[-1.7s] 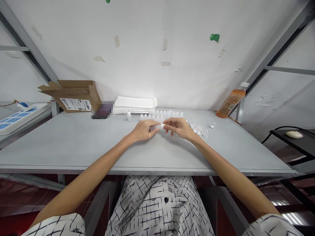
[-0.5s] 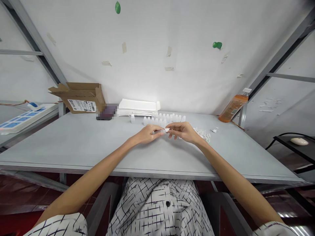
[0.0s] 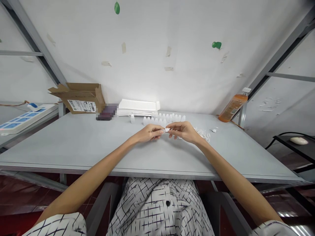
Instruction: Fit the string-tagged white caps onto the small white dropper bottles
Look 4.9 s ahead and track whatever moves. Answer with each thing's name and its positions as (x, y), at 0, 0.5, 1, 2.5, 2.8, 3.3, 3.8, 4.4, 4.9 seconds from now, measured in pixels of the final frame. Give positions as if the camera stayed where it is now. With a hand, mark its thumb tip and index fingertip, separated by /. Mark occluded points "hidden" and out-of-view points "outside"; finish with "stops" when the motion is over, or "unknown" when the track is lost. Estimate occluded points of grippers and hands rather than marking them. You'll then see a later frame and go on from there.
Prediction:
left hand: (166, 132)/(165, 137) (166, 131)/(163, 138) (167, 133)/(166, 136) (167, 133)/(167, 137) (168, 135)/(167, 138) (167, 135)/(167, 138) (165, 134)/(167, 131) (165, 132)/(165, 128) (165, 133)/(167, 131)
right hand: (167, 132)/(165, 131) (168, 132)/(166, 130) (167, 128)/(169, 133) (166, 129)/(172, 136) (165, 130)/(173, 137) (167, 130)/(171, 136) (165, 127)/(172, 136) (167, 125)/(172, 133) (165, 127)/(171, 137)

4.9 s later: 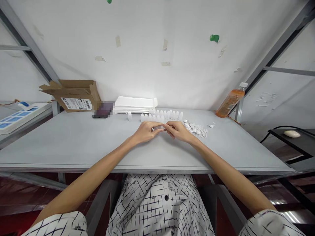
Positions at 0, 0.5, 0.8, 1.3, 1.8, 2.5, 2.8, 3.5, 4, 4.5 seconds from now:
white string-tagged cap: (163, 126) (162, 127) (162, 127) (163, 127) (163, 128) (170, 127) stops
left hand: (163, 129)/(164, 127) (163, 128)/(160, 134) (162, 129)/(159, 134) (162, 129)/(159, 135) (161, 127)/(159, 133) (160, 130)/(158, 127) stops
right hand: (162, 123)/(169, 133) (162, 129)/(161, 129) (162, 127)/(163, 130) (162, 130)/(161, 127) (163, 131)/(162, 127) (172, 128)/(170, 128) (179, 120)/(176, 119) (183, 126)/(182, 128) (182, 115)/(181, 118) (185, 115)/(183, 116)

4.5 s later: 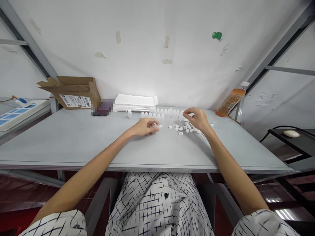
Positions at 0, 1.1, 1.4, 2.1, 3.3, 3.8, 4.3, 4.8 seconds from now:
thin white string tag: hidden (188, 110) (188, 112) (178, 113) (164, 125) (166, 125) stops
left hand: (161, 130)/(159, 127) (160, 130)/(158, 127) (160, 131)/(159, 127) (161, 130)/(160, 126) (163, 129)/(163, 127) (165, 129)/(165, 131) (165, 128)/(166, 130) (163, 129)/(165, 128)
right hand: (185, 113)/(183, 115) (190, 111)/(189, 112) (191, 111)/(189, 113) (178, 113)/(178, 116) (165, 128)/(163, 127) (164, 128)/(161, 128) (164, 127)/(161, 127) (164, 127)/(164, 127)

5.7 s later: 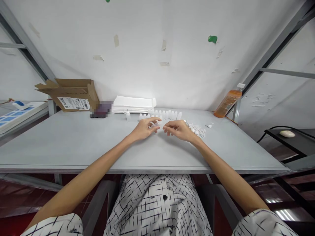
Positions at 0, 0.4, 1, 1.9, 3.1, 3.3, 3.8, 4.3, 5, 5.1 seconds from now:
white string-tagged cap: (168, 128) (168, 128) (168, 128) (168, 125) (162, 127) stops
left hand: (160, 128)/(161, 121) (161, 127)/(160, 123) (158, 130)/(162, 126) (159, 122)/(159, 126) (161, 124)/(159, 131) stops
right hand: (163, 128)/(164, 133) (173, 114)/(171, 124) (170, 128)/(168, 128) (170, 121)/(169, 123) (164, 127)/(162, 128) (163, 128)/(161, 129) (162, 128)/(161, 127) (163, 127)/(160, 125) (163, 126)/(165, 129) (162, 127)/(164, 128)

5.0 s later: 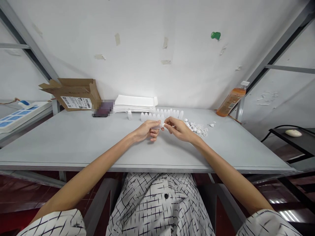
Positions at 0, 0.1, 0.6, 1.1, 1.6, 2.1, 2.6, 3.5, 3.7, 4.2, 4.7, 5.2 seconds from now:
left hand: (162, 121)/(161, 130) (162, 122)/(162, 130) (165, 126)/(161, 127) (166, 124)/(159, 127) (167, 127)/(163, 127) (165, 127)/(163, 126) (166, 129)/(162, 129) (166, 131)/(163, 131) stops
right hand: (164, 125)/(166, 127) (164, 126)/(165, 127) (165, 126)/(165, 123) (167, 125)/(166, 122) (166, 120)/(172, 132) (165, 122)/(169, 132) (165, 124)/(169, 132) (164, 127)/(167, 133) (164, 128)/(167, 132) (164, 128)/(166, 132) (164, 127)/(167, 131) (165, 127)/(168, 134)

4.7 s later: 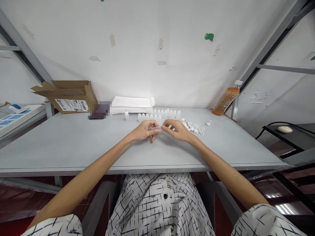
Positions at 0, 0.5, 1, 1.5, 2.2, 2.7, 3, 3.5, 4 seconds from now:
left hand: (163, 132)/(159, 131) (162, 133)/(159, 133) (163, 131)/(159, 130) (162, 131)/(159, 132) (161, 130)/(159, 130) (160, 131)/(160, 133) (161, 130)/(160, 130) (160, 128)/(158, 129) (159, 126)/(157, 129)
right hand: (162, 127)/(164, 132) (162, 128)/(166, 134) (161, 128)/(164, 131) (161, 127)/(167, 134) (161, 127)/(164, 132) (161, 127)/(167, 133) (161, 126)/(168, 133) (172, 123)/(164, 121) (166, 122)/(161, 117)

